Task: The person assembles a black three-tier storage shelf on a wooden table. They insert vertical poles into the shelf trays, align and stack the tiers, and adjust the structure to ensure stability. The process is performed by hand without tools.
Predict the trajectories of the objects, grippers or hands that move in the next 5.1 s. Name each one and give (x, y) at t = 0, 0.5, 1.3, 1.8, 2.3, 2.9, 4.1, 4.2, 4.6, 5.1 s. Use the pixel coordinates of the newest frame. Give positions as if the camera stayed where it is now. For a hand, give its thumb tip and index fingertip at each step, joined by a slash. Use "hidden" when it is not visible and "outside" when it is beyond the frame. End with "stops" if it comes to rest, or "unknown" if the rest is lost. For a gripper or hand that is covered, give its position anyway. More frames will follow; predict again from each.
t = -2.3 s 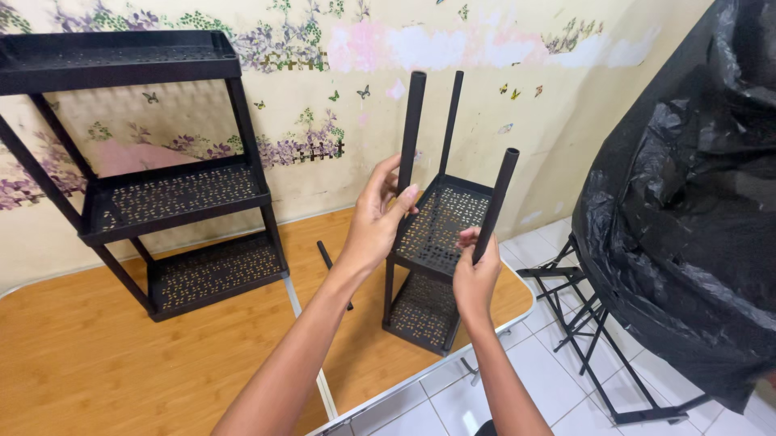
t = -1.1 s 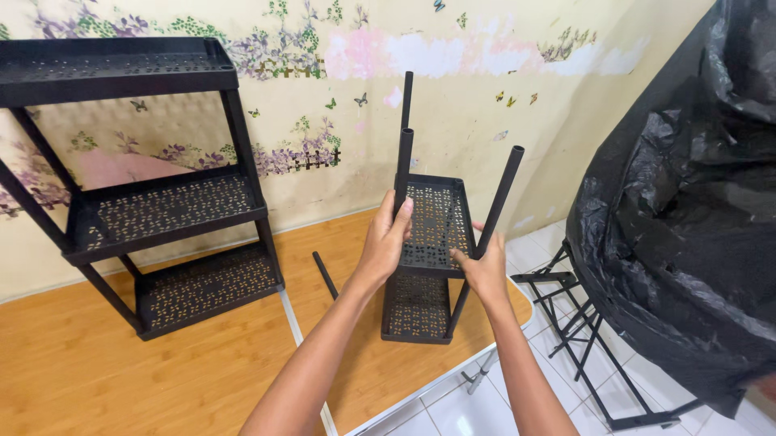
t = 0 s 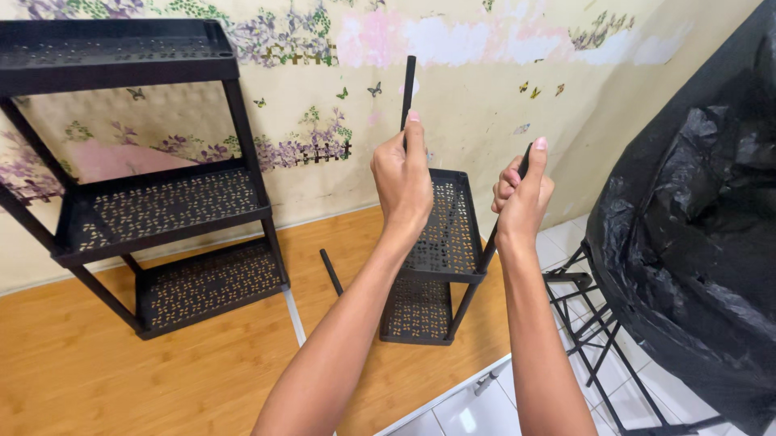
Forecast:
left hand: (413, 117)/(413, 167) (407, 119)/(402, 165) (437, 133)/(418, 174) (434, 145)/(414, 174) (419, 160)/(422, 174) (433, 168)/(418, 201) (425, 192)/(407, 226) (426, 189)/(414, 223) (420, 123)/(431, 161) (417, 116)/(415, 171)
right hand: (547, 140)/(522, 187) (551, 142)/(524, 185) (520, 156)/(514, 199) (510, 157)/(514, 199) (510, 159)/(516, 198) (503, 165)/(510, 194) (532, 171)/(517, 210) (531, 170)/(517, 209) (528, 168)/(515, 207) (525, 169)/(513, 214)

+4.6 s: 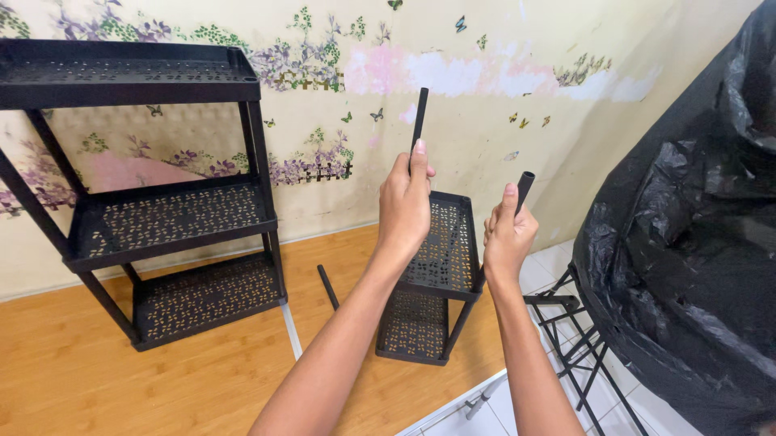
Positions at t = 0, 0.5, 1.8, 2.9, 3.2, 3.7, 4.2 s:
black plastic pole: (405, 212) (405, 212) (373, 225) (399, 217) (398, 220) stops
left hand: (419, 147)/(428, 181) (416, 141)/(413, 189) (370, 145)/(381, 182) (411, 150)/(413, 175) (410, 154)/(407, 187) (403, 150)/(405, 189) (411, 155)/(418, 194)
right hand: (514, 188)/(503, 223) (511, 189)/(502, 229) (492, 163)/(492, 202) (515, 183)/(501, 193) (515, 180)/(498, 202) (513, 180)/(499, 203) (517, 182)/(503, 207)

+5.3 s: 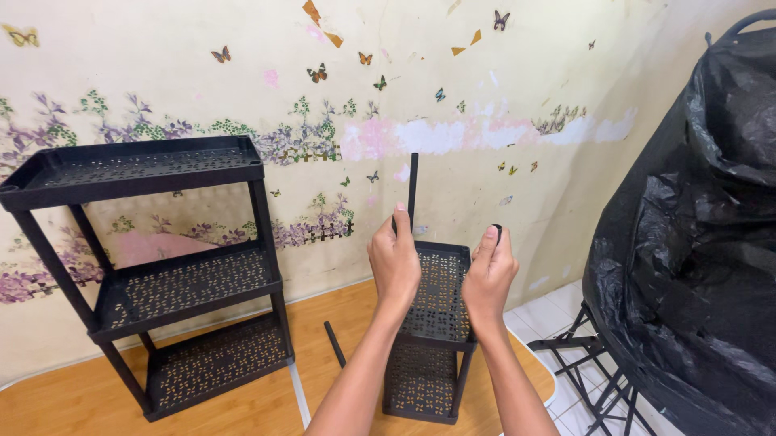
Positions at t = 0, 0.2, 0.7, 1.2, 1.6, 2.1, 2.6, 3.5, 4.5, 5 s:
black plastic pole: (395, 266) (395, 268) (391, 271) (394, 268) (394, 271) (394, 266) (393, 267) (392, 274) (379, 293) (377, 280)
left hand: (398, 209)/(406, 244) (397, 206)/(406, 242) (393, 212)/(405, 245) (375, 263)/(400, 293) (382, 259)/(396, 291) (382, 246)/(405, 273) (396, 205)/(399, 233) (389, 208)/(397, 234) (377, 228)/(383, 270) (371, 214)/(378, 257)
right hand: (493, 228)/(483, 250) (492, 228)/(482, 250) (492, 228)/(483, 250) (491, 229)/(482, 251) (489, 227)/(480, 251) (490, 229)/(481, 251) (492, 227)/(481, 251) (493, 229)/(482, 253) (496, 257)/(483, 278) (474, 255)/(462, 270)

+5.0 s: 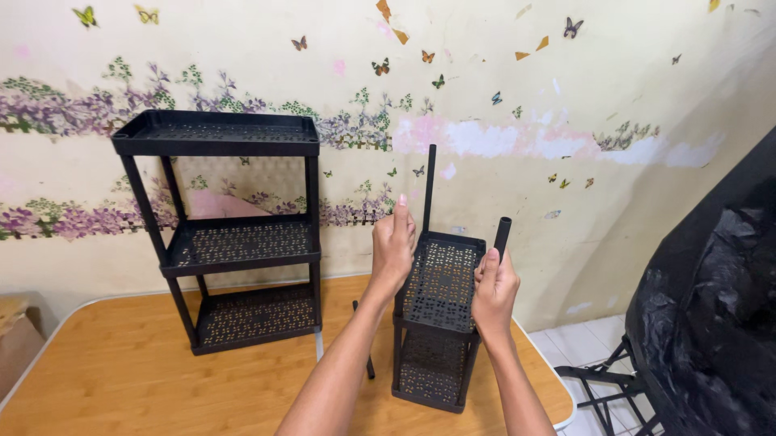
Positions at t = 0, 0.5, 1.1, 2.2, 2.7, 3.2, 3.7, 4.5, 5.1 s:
partly assembled black shelf: (438, 306) (436, 307) (335, 352) (271, 383) (277, 375) (280, 372) (278, 372) (270, 369) (282, 360)
black plastic pole: (398, 260) (403, 261) (252, 247) (152, 262) (159, 258) (170, 253) (174, 255) (167, 252) (172, 238)
left hand: (400, 199)/(401, 240) (400, 201)/(404, 237) (242, 158)/(264, 202) (158, 197)/(177, 213) (165, 199)/(177, 226) (190, 197)/(174, 231) (182, 197)/(166, 197) (148, 171)/(168, 211) (87, 162)/(141, 164)
right hand: (493, 251)/(479, 265) (502, 256)/(489, 274) (425, 239)/(415, 241) (362, 308)/(382, 293) (278, 334)/(299, 293) (285, 332)/(306, 294) (286, 334)/(299, 297) (290, 345)/(309, 302) (289, 335)/(318, 299)

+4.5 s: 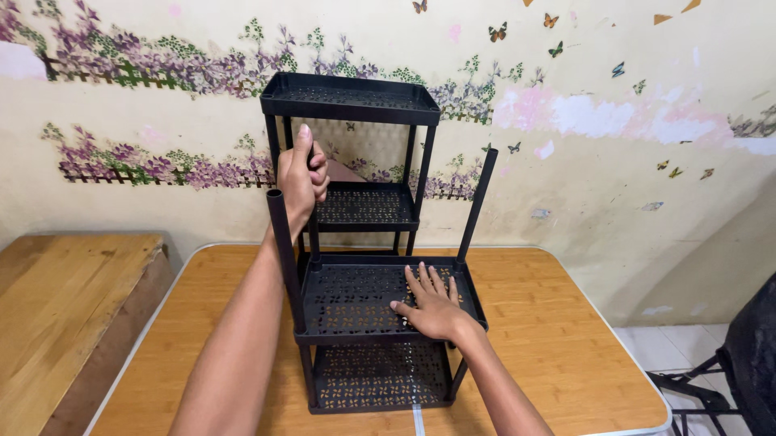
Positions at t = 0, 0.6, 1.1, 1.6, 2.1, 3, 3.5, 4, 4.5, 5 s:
black plastic pole: (312, 206) (316, 193) (316, 193) (316, 193) (316, 193) (316, 193) (316, 193) (320, 187) (321, 186) (326, 190)
left hand: (300, 127)/(311, 167) (259, 115)/(295, 120) (274, 159)/(285, 190) (258, 165)/(261, 168) (399, 266)/(399, 234) (398, 279)/(398, 250) (373, 248)/(355, 233) (320, 220)/(320, 206) (322, 222)/(318, 209) (378, 255)/(337, 225)
right hand: (395, 304)/(410, 267) (392, 295)/(416, 265) (389, 294)/(411, 264) (408, 272)/(413, 254) (495, 182)/(499, 168) (486, 162)/(477, 184) (427, 270)/(462, 242) (426, 274)/(462, 242) (426, 275)/(463, 248) (471, 257)/(470, 248)

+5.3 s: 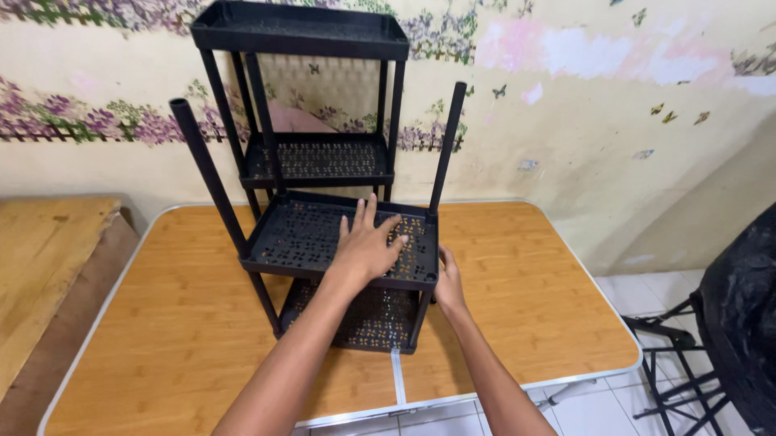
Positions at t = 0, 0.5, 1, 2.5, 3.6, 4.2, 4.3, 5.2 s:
black plastic pole: (432, 292) (436, 288) (440, 285) (460, 202) (447, 221) (434, 217) (437, 218) (456, 203)
left hand: (406, 239)/(399, 212) (405, 237)/(397, 214) (406, 236)/(397, 214) (391, 236)/(387, 216) (392, 236)/(385, 215) stops
right hand: (431, 256)/(434, 242) (427, 294)/(428, 278) (438, 284)/(435, 287) (443, 249)/(436, 229) (474, 139)/(447, 146) (482, 127)/(471, 173) (488, 128)/(478, 175) (454, 175)/(443, 211)

